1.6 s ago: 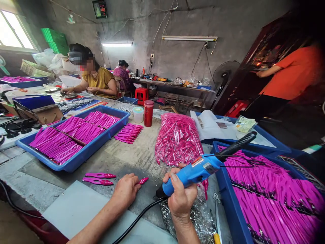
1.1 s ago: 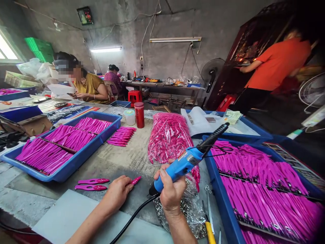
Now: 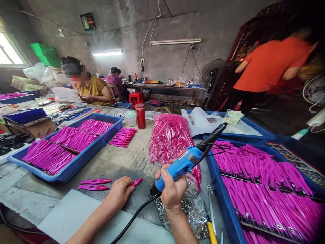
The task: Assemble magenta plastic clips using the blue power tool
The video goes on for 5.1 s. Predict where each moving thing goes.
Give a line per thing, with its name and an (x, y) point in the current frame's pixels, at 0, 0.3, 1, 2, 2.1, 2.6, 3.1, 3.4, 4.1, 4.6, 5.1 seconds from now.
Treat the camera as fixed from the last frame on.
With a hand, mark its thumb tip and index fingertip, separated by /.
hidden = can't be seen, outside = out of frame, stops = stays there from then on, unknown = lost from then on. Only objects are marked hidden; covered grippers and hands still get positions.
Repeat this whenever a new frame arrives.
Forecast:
left hand: (132, 186)/(130, 192) (132, 187)/(130, 192) (132, 187)/(131, 193) (132, 188)/(131, 193) (132, 188)/(131, 193) (132, 188)/(132, 193) (133, 188)/(132, 193) (133, 186)/(132, 192) (134, 183)/(134, 188) stops

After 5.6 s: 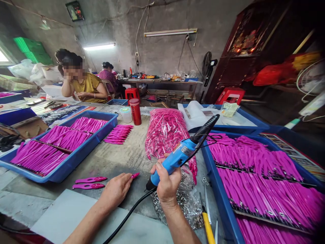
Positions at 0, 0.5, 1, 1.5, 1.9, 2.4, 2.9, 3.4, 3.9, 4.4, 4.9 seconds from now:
magenta plastic clip: (134, 176) (134, 178) (135, 178) (136, 180) (135, 184) (135, 185) (134, 185) (134, 186) (135, 182) (134, 179) (136, 179)
left hand: (132, 179)/(134, 182) (132, 181)/(132, 186) (131, 183)/(133, 183) (131, 184)/(135, 182) (132, 184)/(133, 187) (132, 186)/(132, 193) (131, 187)/(132, 194) (131, 188)/(133, 193) (132, 184)/(133, 190) (132, 180)/(134, 184) (133, 181)/(132, 189)

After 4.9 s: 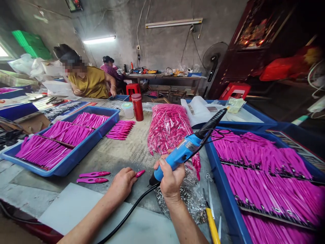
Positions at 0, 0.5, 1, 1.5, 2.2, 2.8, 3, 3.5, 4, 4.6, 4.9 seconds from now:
left hand: (135, 177)/(135, 184) (135, 176)/(136, 182) (135, 174)/(136, 179) (135, 178)/(134, 184) (135, 175)/(134, 183) (134, 173)/(134, 177) (134, 172)/(135, 176) (134, 174)/(136, 177) (135, 177)/(135, 184) stops

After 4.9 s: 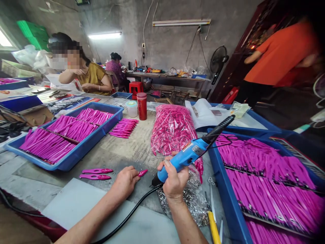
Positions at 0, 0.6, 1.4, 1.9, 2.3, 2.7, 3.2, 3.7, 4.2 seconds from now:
blue electric screwdriver: (185, 156) (185, 156) (184, 156) (184, 156) (184, 156) (184, 156) (173, 150) (163, 147) (162, 147)
right hand: (167, 160)/(174, 156) (169, 160)/(174, 156) (168, 160)/(175, 155) (168, 160)/(174, 157) (169, 159)/(174, 159) (168, 159)/(174, 157) (154, 155)/(162, 149) (145, 153)/(153, 149) (145, 153)/(153, 147)

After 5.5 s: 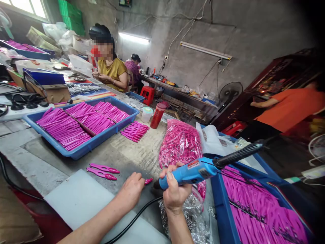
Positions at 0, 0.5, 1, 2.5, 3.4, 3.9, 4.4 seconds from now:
blue electric screwdriver: (191, 171) (195, 174) (195, 173) (179, 158) (175, 155) (165, 146) (175, 156)
right hand: (169, 170)/(177, 167) (175, 172)/(182, 168) (175, 172)/(181, 168) (163, 157)/(169, 159) (160, 156)/(166, 157) (151, 154)/(156, 153) (159, 158)/(164, 158)

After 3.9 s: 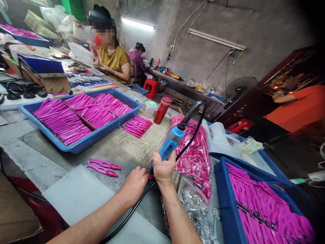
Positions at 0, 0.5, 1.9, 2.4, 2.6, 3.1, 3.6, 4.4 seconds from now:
blue electric screwdriver: (170, 144) (181, 156) (221, 202) stops
magenta plastic clip: (150, 177) (149, 176) (148, 174) (148, 176) (147, 176) (146, 173) (143, 175) (146, 179)
left hand: (145, 177)/(146, 183) (145, 177)/(145, 182) (149, 176)/(146, 183) (148, 177)/(146, 184) (148, 177)/(145, 183) (141, 177)/(143, 176) (140, 176)/(139, 180) (143, 179)/(140, 185)
right hand: (155, 152)/(160, 151) (164, 157)/(169, 157) (203, 194)/(206, 188) stops

